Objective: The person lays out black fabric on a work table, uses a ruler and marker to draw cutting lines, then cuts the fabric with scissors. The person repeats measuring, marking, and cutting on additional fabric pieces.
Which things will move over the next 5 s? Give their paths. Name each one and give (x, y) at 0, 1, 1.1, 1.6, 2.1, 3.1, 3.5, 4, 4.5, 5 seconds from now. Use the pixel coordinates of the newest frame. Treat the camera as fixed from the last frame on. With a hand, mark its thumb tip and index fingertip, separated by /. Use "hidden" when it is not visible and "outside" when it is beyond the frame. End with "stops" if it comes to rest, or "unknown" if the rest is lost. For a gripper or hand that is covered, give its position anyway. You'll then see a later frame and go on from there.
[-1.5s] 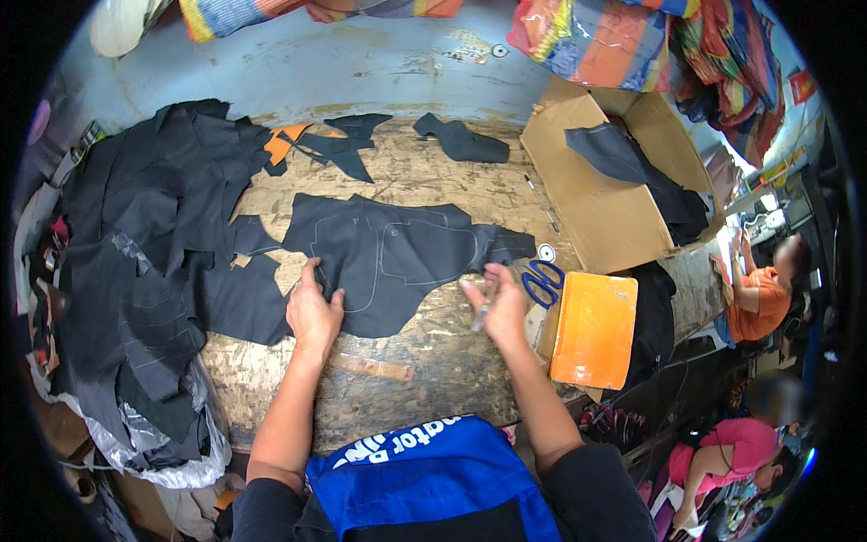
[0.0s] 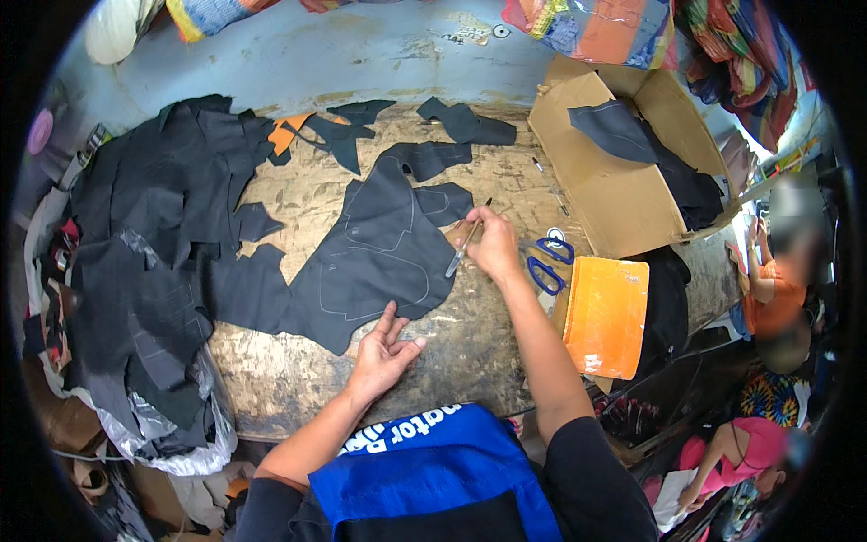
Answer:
marking pen with clear cap: (467, 240) (484, 222) (492, 233) (444, 278) (435, 273) (416, 252) (427, 250) (420, 258) (425, 261) (428, 315)
tapered black fabric piece with traced outlines: (379, 257) (352, 249) stops
left hand: (422, 341)/(390, 304) (407, 319)/(395, 287) (412, 320)/(396, 282) (413, 338)/(394, 283) (412, 334)/(394, 283) (408, 318)/(396, 290) (406, 318)/(394, 292) (405, 319)/(395, 296) (401, 313)/(393, 294) (400, 312)/(392, 294)
right hand: (462, 240)/(470, 218) (440, 223)/(433, 220) (449, 234)/(444, 234) (406, 302)/(409, 302) (402, 299)/(408, 302) (385, 271)/(390, 271) (389, 271)/(392, 273) (387, 274)/(391, 274) (393, 268)/(400, 269) (412, 304)/(416, 301)

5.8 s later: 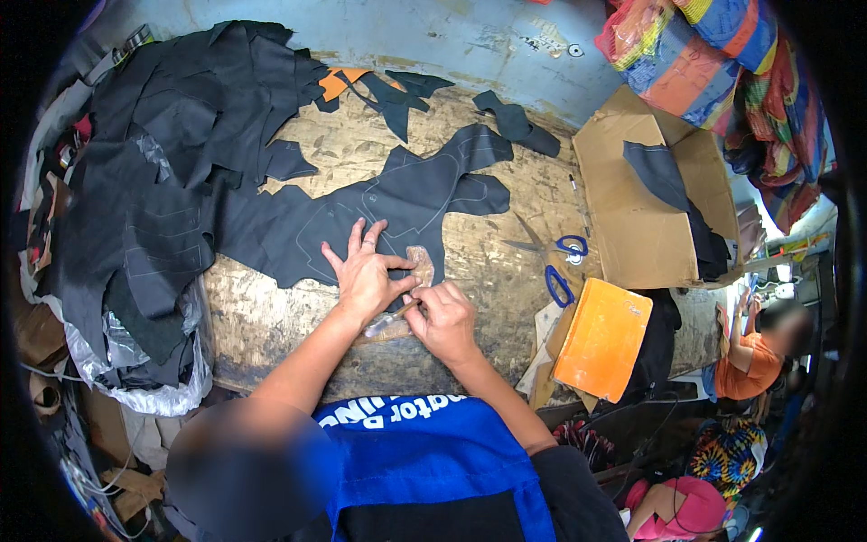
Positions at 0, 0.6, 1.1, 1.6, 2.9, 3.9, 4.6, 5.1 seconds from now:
marking pen with clear cap: (394, 317) (461, 304) (481, 273) (476, 275) (482, 283) (375, 242) (362, 220) (353, 196)
small curved brown template: (420, 268) (420, 269) (419, 270) (330, 269) (318, 264) (341, 252) stops
tapered black fabric piece with traced outlines: (392, 213) (392, 213) (392, 213) (392, 213) (412, 240) (415, 228) stops
right hand: (413, 303)/(417, 297) (418, 297)/(423, 294) (443, 266)/(442, 269) (439, 268)/(438, 268) (467, 266)/(479, 260) (342, 266)/(354, 270) (334, 246)/(342, 249) (326, 216)/(333, 220)

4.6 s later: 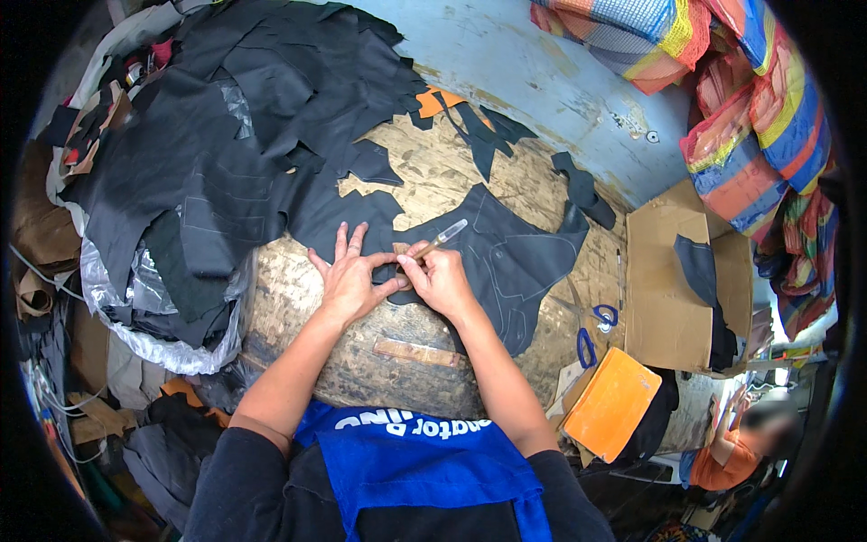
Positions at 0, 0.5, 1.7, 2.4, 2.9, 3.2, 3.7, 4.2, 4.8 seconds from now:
marking pen with clear cap: (433, 243) (430, 217) (435, 241) (432, 225) (459, 291) (419, 312) (456, 307) (432, 331) (475, 306)
small curved brown template: (402, 266) (403, 269) (403, 268) (403, 268) (405, 266) (404, 261) (397, 272) (391, 284) (393, 283)
long black fabric piece with strip markings: (295, 203) (295, 203) (295, 203) (295, 203) (295, 203) (301, 210) (276, 178) (303, 188) (303, 188)
left hand: (400, 292)/(391, 259) (399, 290)/(398, 265) (402, 286)/(391, 255) (402, 288)/(398, 263) (399, 284)/(396, 261) (386, 287)/(381, 237) (316, 193)/(333, 163) (354, 267)/(365, 246) (396, 305)/(385, 277)
right hand: (401, 259)/(406, 264) (400, 228)/(404, 234) (403, 248)/(406, 251) (398, 230)/(402, 235) (424, 267)/(427, 262) (404, 301)/(403, 281) (442, 276)/(448, 263) (407, 308)/(414, 292) (439, 284)/(438, 274)

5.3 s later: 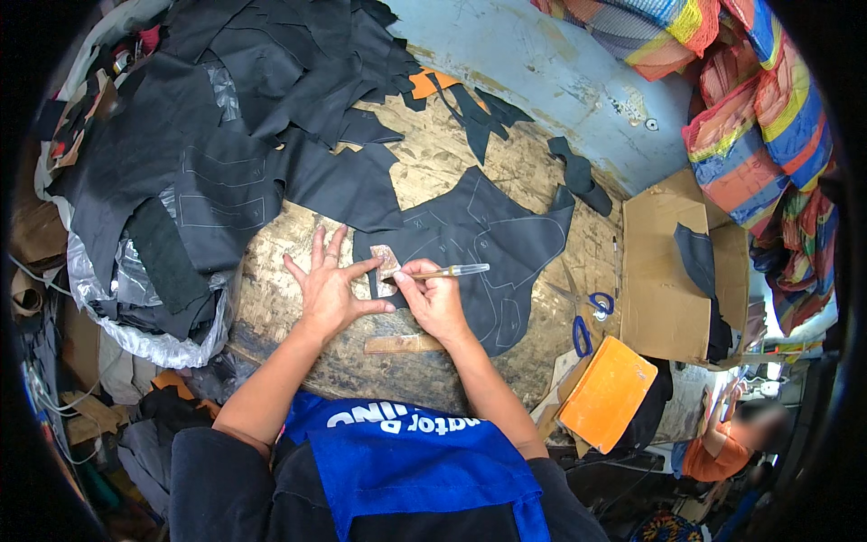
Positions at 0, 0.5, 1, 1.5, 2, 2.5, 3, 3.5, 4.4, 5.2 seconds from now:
marking pen with clear cap: (439, 272) (417, 244) (414, 235) (432, 254) (386, 317) (423, 304) (430, 300) (417, 245) (471, 269) (449, 268)
small curved brown template: (385, 268) (385, 276) (384, 273) (384, 269) (387, 266) (385, 266) (386, 269) (384, 272) (339, 272) (327, 263)
left hand: (390, 308)/(378, 266) (379, 288)/(371, 267) (382, 293)/(379, 268) (381, 292)/(378, 265) (380, 289)/(376, 267) (379, 277)/(377, 266) (377, 279)/(376, 266) (376, 279)/(376, 267) (350, 288)/(333, 248) unknown
right hand: (396, 274)/(398, 277) (381, 252)/(385, 254) (378, 240)/(382, 242) (397, 250)/(401, 250) (378, 304)/(382, 300) (384, 297)/(388, 291) (391, 297)/(394, 292) (397, 258)/(402, 259) (432, 257)/(430, 256) (410, 263)/(412, 267)

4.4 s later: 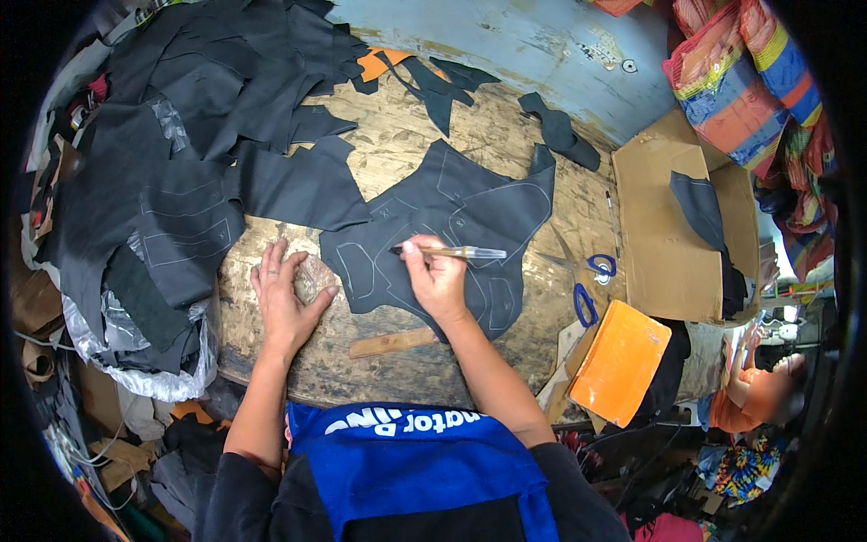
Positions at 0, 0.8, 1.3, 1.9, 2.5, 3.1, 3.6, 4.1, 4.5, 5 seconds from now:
marking pen with clear cap: (451, 252) (427, 255) (517, 274) (515, 312) (506, 329) (511, 248) (532, 378) (627, 281) (679, 221) (377, 242)
small curved brown template: (314, 278) (300, 271) (291, 267) (338, 257) (239, 291) (224, 292) (184, 312) (177, 218) (326, 122) (314, 292)
tapered black fabric piece with traced outlines: (463, 234) (463, 234) (463, 234) (465, 265) (372, 270) (366, 273) (341, 328) (369, 229) (493, 160) (511, 210)
right hand: (406, 246)/(405, 245) (385, 256)/(388, 260) (487, 248)/(480, 243) (503, 299)/(522, 290) (481, 305)/(498, 297) (506, 235)/(520, 231) (518, 339)/(532, 344) (604, 222)/(623, 227) (673, 190)/(686, 196) (355, 221)/(382, 202)

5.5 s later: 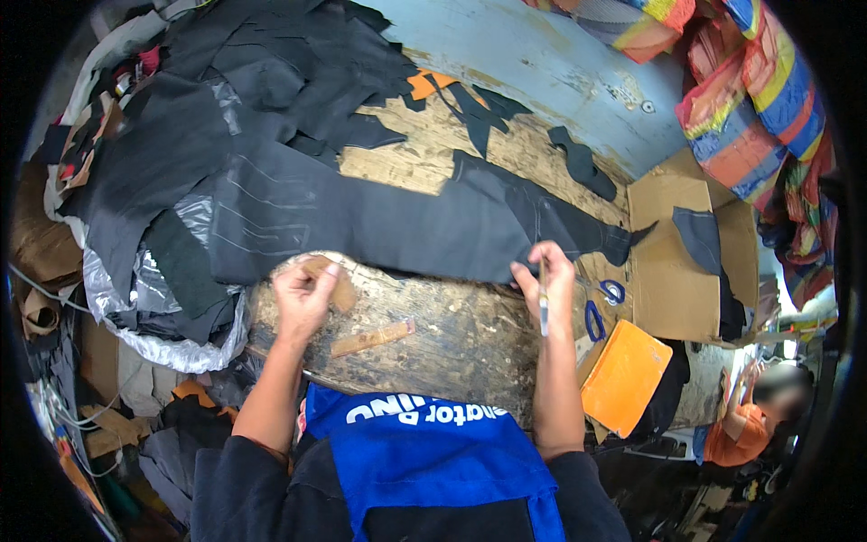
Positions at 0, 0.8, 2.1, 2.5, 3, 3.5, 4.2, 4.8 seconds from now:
marking pen with clear cap: (543, 291) (579, 355) (586, 367) (534, 355) (409, 372) (463, 341) (462, 343) (455, 287)
small curved brown template: (335, 285) (309, 291) (318, 244) (280, 209) (300, 252) stops
straight brown ruler strip: (373, 337) (373, 337) (373, 337) (373, 337) (373, 350) (412, 311) (404, 311) (386, 306)
long black fabric piece with strip markings: (373, 221) (428, 298) (427, 302) (397, 277) (395, 278) (381, 284) stops
left hand: (331, 265)/(333, 267) (315, 290)/(308, 289) (318, 242)/(303, 246) (285, 203)/(272, 205) (298, 263)/(272, 217) (352, 347)/(355, 334) (412, 378)/(416, 337) (420, 376)/(417, 330)
right hand: (513, 266)/(529, 262) (571, 331)/(583, 328) (577, 329)/(590, 330) (537, 316)/(548, 312) (397, 357)/(391, 353) (435, 318)/(439, 310) (442, 323)/(451, 315) (407, 295)/(408, 290)

